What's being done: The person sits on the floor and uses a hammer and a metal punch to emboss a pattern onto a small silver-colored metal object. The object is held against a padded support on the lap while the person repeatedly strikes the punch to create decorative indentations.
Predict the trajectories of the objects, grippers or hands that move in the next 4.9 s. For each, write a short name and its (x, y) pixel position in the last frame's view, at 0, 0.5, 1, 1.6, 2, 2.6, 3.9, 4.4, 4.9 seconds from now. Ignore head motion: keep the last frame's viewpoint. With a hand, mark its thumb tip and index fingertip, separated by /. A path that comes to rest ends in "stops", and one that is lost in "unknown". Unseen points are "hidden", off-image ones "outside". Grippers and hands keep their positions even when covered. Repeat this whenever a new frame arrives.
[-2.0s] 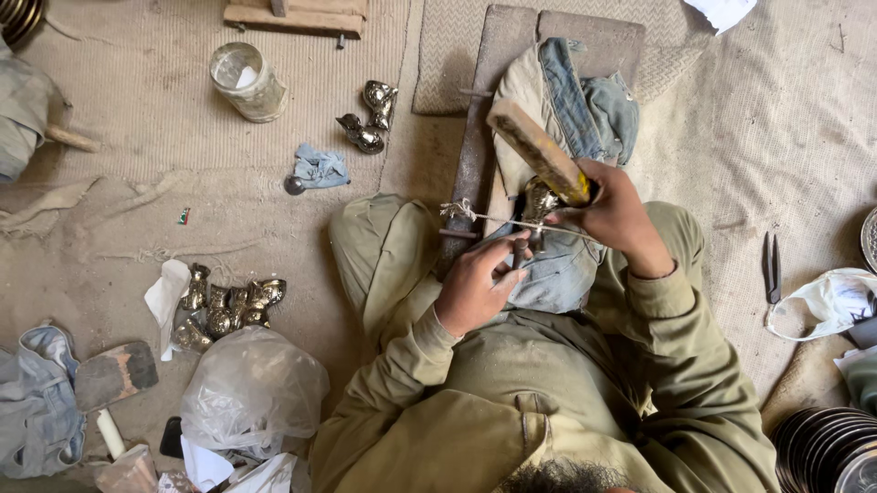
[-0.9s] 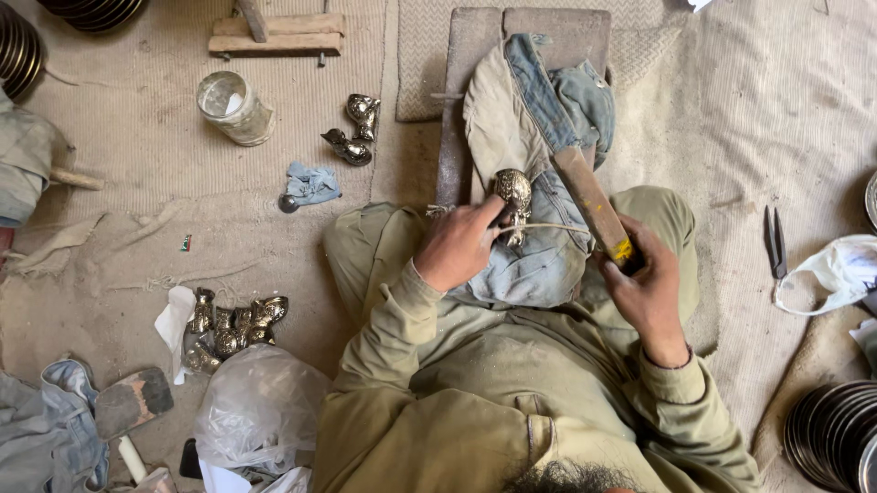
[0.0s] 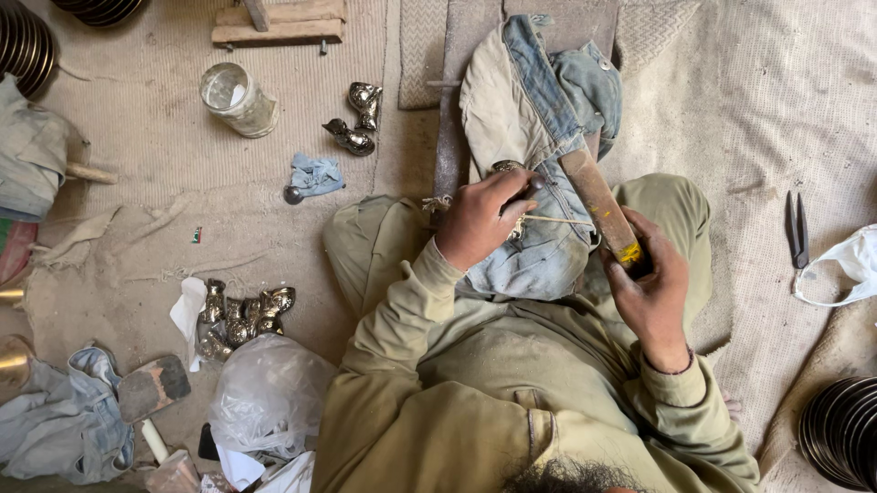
wooden stick mallet with yellow mark: (604, 215) (650, 213) (637, 200) (641, 221) (625, 225) (620, 196) (631, 212) (648, 214) (618, 215)
dark metal punch: (528, 186) (533, 182) (535, 184) (531, 189) (528, 193) (526, 195) (524, 199) (533, 141) (524, 164)
left hand: (536, 203)/(532, 178) (533, 202)/(530, 173) (532, 207)/(535, 178) (532, 209)/(539, 181) (529, 209)/(535, 179) (530, 213)/(537, 185) (529, 214)/(533, 192) (530, 160)/(523, 140) (534, 165)/(525, 157)
right hand: (608, 256)/(620, 209) (656, 236)/(675, 204) (670, 236)/(673, 193) (656, 231)/(663, 201) (656, 232)/(663, 198) (677, 224)/(658, 187) (678, 236)/(661, 189) (639, 256)/(656, 220) (582, 258)/(592, 240)

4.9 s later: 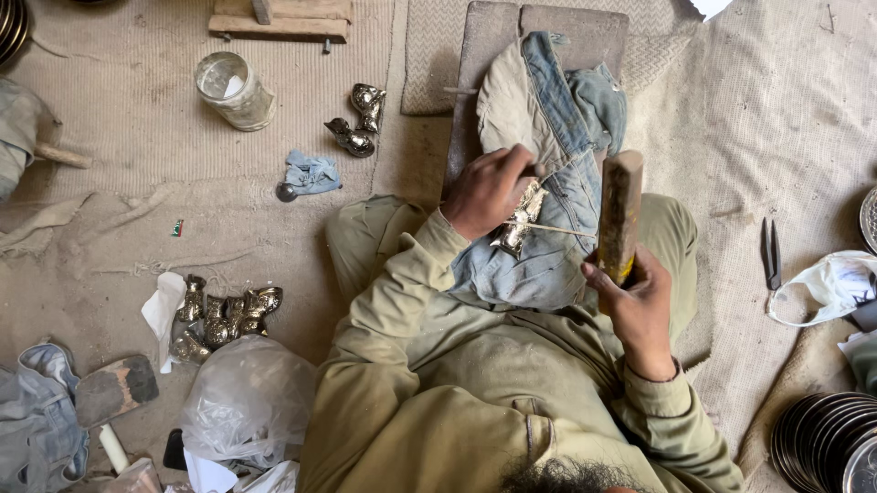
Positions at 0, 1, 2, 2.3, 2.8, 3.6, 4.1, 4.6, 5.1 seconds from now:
wooden stick mallet with yellow mark: (618, 226) (662, 228) (658, 249) (661, 244) (699, 245) (690, 239) (700, 238) (686, 229) (725, 231)
dark metal punch: (529, 171) (488, 129) (594, 194) (599, 199) stops
left hand: (538, 172)/(531, 164) (500, 145)/(495, 119) (574, 210)/(613, 174) (577, 197)/(613, 187) (574, 210)/(610, 186) (579, 219)/(610, 188) (579, 220)/(611, 184) (578, 223)/(608, 193) (579, 228)/(608, 196)
right hand: (581, 266)/(591, 249) (604, 258)/(621, 229) (626, 275)/(645, 257) (638, 258)/(658, 250) (638, 259)/(657, 247) (645, 262)/(661, 254) (661, 256)/(674, 254) (671, 250)/(684, 241) (680, 244)/(696, 237)

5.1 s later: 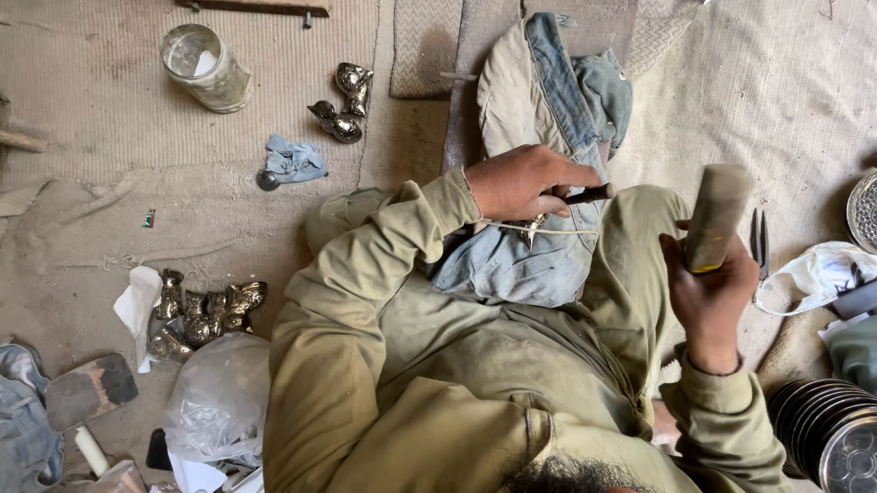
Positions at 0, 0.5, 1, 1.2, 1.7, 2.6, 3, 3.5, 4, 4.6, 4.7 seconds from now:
wooden stick mallet with yellow mark: (714, 226) (676, 218) (764, 211) (715, 210) (685, 200) (721, 176) (744, 178) (641, 196) (667, 190) (677, 177) (649, 162)
dark metal punch: (586, 194) (587, 192) (583, 196) (586, 195) (579, 191) (567, 185) (565, 183) (553, 184) (546, 186) (500, 180) (497, 184)
left hand: (569, 221)/(600, 188) (571, 220)/(602, 187) (572, 223)/(604, 192) (570, 222)/(599, 186) (571, 221)/(598, 192) (565, 215)/(585, 190) (560, 211)/(577, 187) (555, 213)/(561, 196) (548, 210)/(550, 195) (520, 200)/(514, 190) (508, 200)/(505, 187)
right hand: (669, 239)/(685, 231) (679, 238)/(692, 232) (689, 235)/(710, 224) (700, 237)/(702, 219) (699, 219)/(711, 210) (718, 197)/(719, 184) (703, 200)/(719, 186) (708, 209)/(696, 186) (703, 210)/(689, 192) (626, 200)/(641, 179) (591, 203)/(601, 178)

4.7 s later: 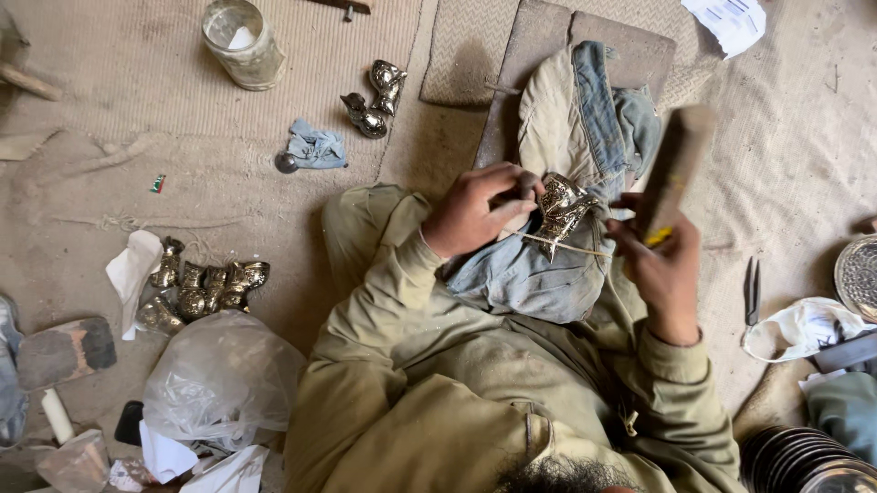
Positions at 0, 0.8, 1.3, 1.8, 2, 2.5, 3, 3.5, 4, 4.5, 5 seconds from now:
wooden stick mallet with yellow mark: (669, 185) (604, 123) (540, 128) (615, 129) (589, 131) (686, 174) (650, 225) (654, 217) (657, 216) (649, 215) (651, 209)
dark metal punch: (523, 189) (529, 248) (533, 251) (527, 248) (525, 247) (519, 244) (561, 187) (581, 183) (579, 183) (574, 185) (571, 186)
left hand: (532, 206)/(531, 193) (534, 267)/(539, 232) (530, 267)/(537, 233) (519, 265)/(525, 251) (519, 266)/(527, 247) (525, 253)/(528, 226) (569, 206)/(572, 176) (573, 206)/(589, 171) (571, 206)/(583, 167) (565, 208)/(575, 174) (562, 209)/(575, 172)
right hand: (610, 218)/(621, 196) (565, 183)/(582, 161) (566, 171)/(571, 150) (570, 180)/(581, 167) (556, 185)/(579, 168) (605, 202)/(618, 185) (595, 246)/(614, 229) (664, 240)/(685, 229) (669, 245)/(675, 234) (663, 240)/(674, 229) (681, 245)/(684, 231)

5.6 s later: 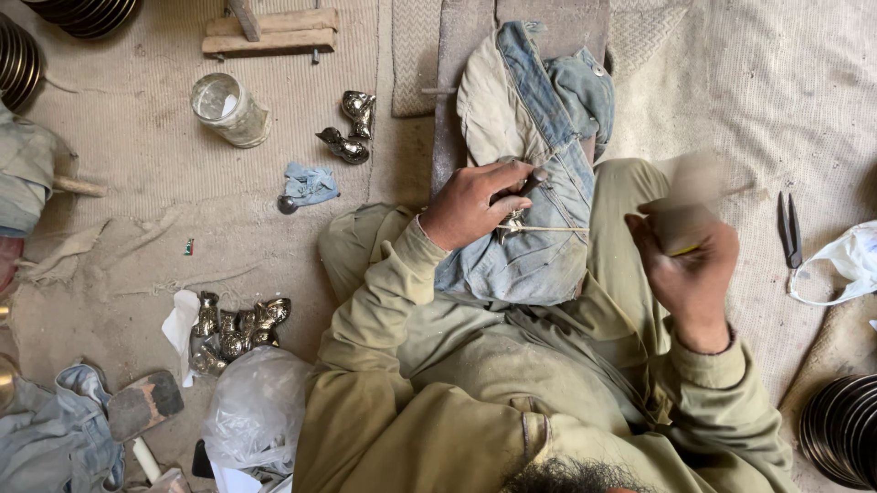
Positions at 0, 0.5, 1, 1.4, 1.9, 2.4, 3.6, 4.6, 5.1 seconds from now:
wooden stick mallet with yellow mark: (689, 210) (616, 190) (647, 210) (627, 221) (772, 265) (811, 421) (617, 141) (624, 132) (603, 159)
dark metal punch: (532, 181) (528, 181) (488, 153) (517, 133) (460, 143) (478, 144) (531, 177) (529, 174) (523, 181)
embossed silver animal figurine: (511, 212) (511, 212) (511, 212) (520, 184) (502, 199) (505, 198) (524, 202) stops
left hand: (530, 206)/(533, 170) (525, 205)/(528, 176) (506, 166)/(505, 154) (538, 169)/(508, 136) (497, 163)/(480, 140) (511, 167)/(484, 138) (535, 205)/(532, 164) (530, 202)/(534, 162) (529, 204)/(529, 174)
right hand: (658, 237)/(652, 215) (660, 227)/(656, 219) (629, 239)/(644, 231) (614, 260)/(623, 247) (693, 299)/(698, 284) (771, 432)/(756, 387) (625, 187)/(644, 171) (630, 183)/(646, 158) (633, 197)/(653, 164)

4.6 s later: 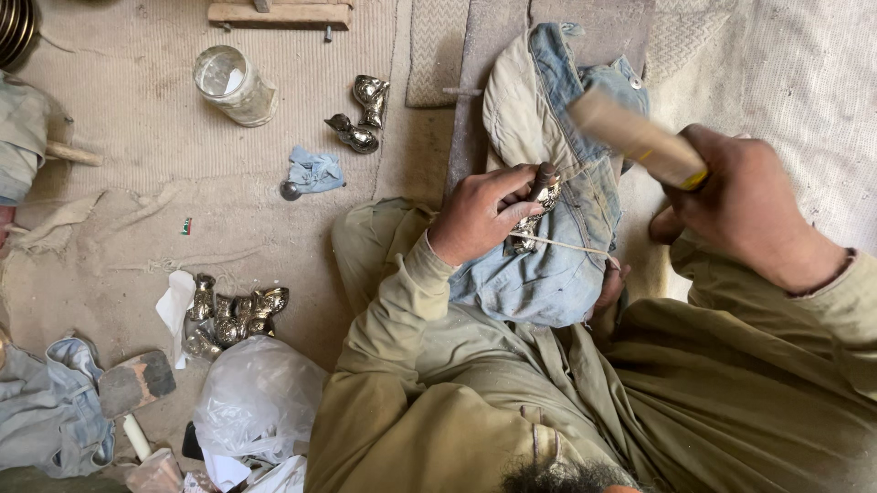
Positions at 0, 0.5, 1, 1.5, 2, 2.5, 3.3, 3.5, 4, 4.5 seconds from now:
wooden stick mallet with yellow mark: (645, 144) (619, 169) (642, 150) (628, 174) (622, 175) (626, 177) (597, 136) (600, 129) (605, 136) (606, 139)
dark metal punch: (540, 181) (533, 187) (530, 187) (530, 187) (436, 171) (490, 189) (518, 172) (517, 167) (524, 167) (524, 168)
left hand: (539, 209)/(546, 169) (538, 212)/(540, 180) (533, 215)/(537, 185) (532, 217)/(540, 184) (466, 183)/(449, 159) (512, 195)/(502, 182) (533, 193)/(521, 163) (532, 191)/(523, 149) (540, 191)/(531, 146) (541, 191)/(534, 150)
right hand: (646, 198)/(665, 173) (647, 211)/(672, 178) (648, 218)/(665, 178) (667, 211)/(685, 182) (657, 198)/(664, 184) (665, 184)/(665, 175) (649, 146)/(648, 122) (643, 151)/(645, 116) (652, 150)/(654, 122) (663, 149)/(653, 123)

